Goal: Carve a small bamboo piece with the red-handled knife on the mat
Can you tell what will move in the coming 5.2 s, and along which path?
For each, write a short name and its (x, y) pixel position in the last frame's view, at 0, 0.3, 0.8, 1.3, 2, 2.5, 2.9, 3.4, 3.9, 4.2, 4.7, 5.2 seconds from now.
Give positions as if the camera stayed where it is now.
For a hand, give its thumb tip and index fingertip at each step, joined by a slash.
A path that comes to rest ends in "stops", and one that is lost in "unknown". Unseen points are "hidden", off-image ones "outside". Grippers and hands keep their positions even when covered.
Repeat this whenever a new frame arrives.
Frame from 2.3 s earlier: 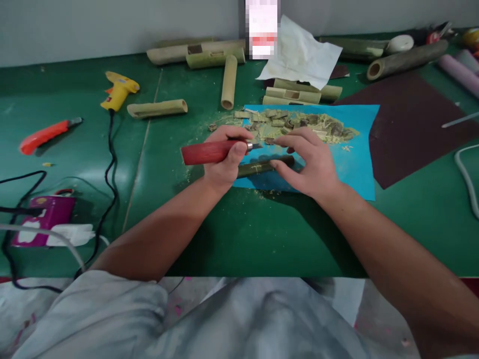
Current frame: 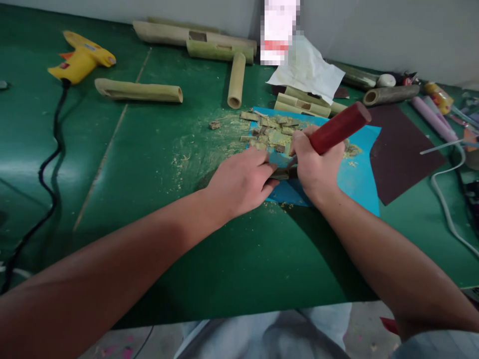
red-handled carving knife: (329, 136) (321, 134) (315, 125) (329, 117) (324, 122) (317, 126) (320, 122) (323, 120) (318, 118) (303, 120) (329, 117) (325, 119)
right hand: (293, 132)/(302, 153) (285, 123)/(302, 155) (281, 125)/(301, 146) (293, 114)/(298, 141) (286, 121)/(298, 147) (276, 120)/(292, 145) (281, 115)/(294, 144) (286, 114)/(297, 144) (282, 118)/(294, 141) (274, 122)/(292, 143) (297, 115)/(301, 140) (291, 113)/(297, 140)

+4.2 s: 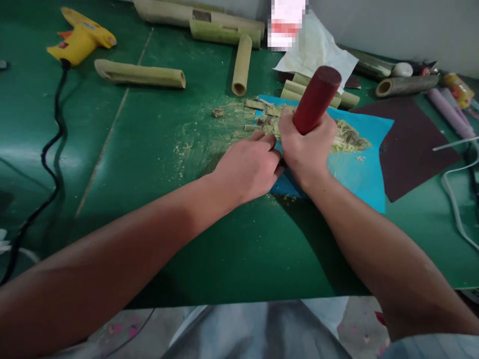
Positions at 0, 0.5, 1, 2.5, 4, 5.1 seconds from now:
red-handled carving knife: (312, 108) (340, 105) (336, 108) (326, 105) (334, 106) (346, 102)
right hand: (280, 111)/(298, 132) (305, 103)/(309, 130) (299, 100)/(304, 130) (289, 109)/(302, 130) (296, 89)/(301, 128) (305, 86)/(309, 119)

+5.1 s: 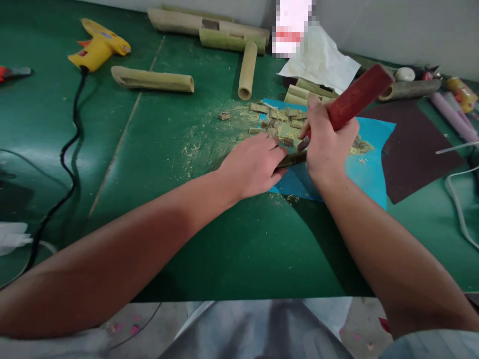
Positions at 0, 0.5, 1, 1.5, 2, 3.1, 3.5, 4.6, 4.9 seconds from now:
red-handled carving knife: (348, 106) (339, 110) (336, 109) (340, 109) (336, 111) (323, 106) (324, 106) (325, 103) (336, 105)
right hand: (309, 90)/(313, 122) (299, 102)/(305, 127) (297, 100)/(305, 129) (300, 100)/(307, 129) (296, 105)/(308, 133) (288, 105)/(307, 130) (291, 105)/(309, 130) (291, 107)/(307, 129) (305, 96)/(308, 125)

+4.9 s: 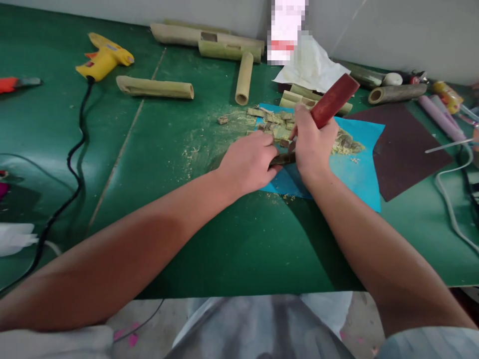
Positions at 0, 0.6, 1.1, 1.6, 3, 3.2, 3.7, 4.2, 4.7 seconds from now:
red-handled carving knife: (326, 109) (327, 111) (329, 111) (326, 113) (327, 109) (327, 109) (312, 110) (319, 102) (322, 108)
right hand: (298, 101)/(302, 127) (295, 100)/(301, 129) (297, 99)/(302, 129) (292, 104)/(299, 131) (296, 98)/(299, 129) (295, 98)/(299, 129) (281, 112)/(297, 132) (289, 110)/(302, 130) (289, 101)/(300, 127)

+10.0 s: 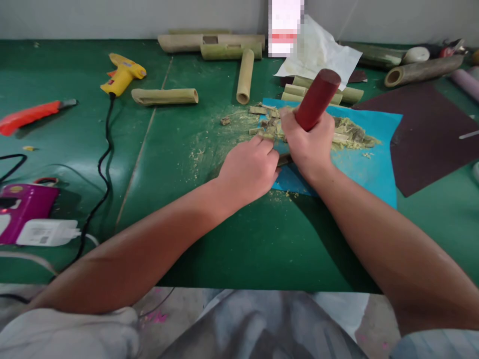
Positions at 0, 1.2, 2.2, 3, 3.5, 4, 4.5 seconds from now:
red-handled carving knife: (313, 108) (325, 100) (326, 98) (315, 98) (313, 96) (327, 98) (319, 98)
right hand: (281, 110)/(302, 132) (291, 100)/(303, 124) (291, 103)/(303, 123) (285, 105)/(302, 123) (286, 105)/(303, 121) (294, 96)/(306, 121) (287, 99)/(299, 121)

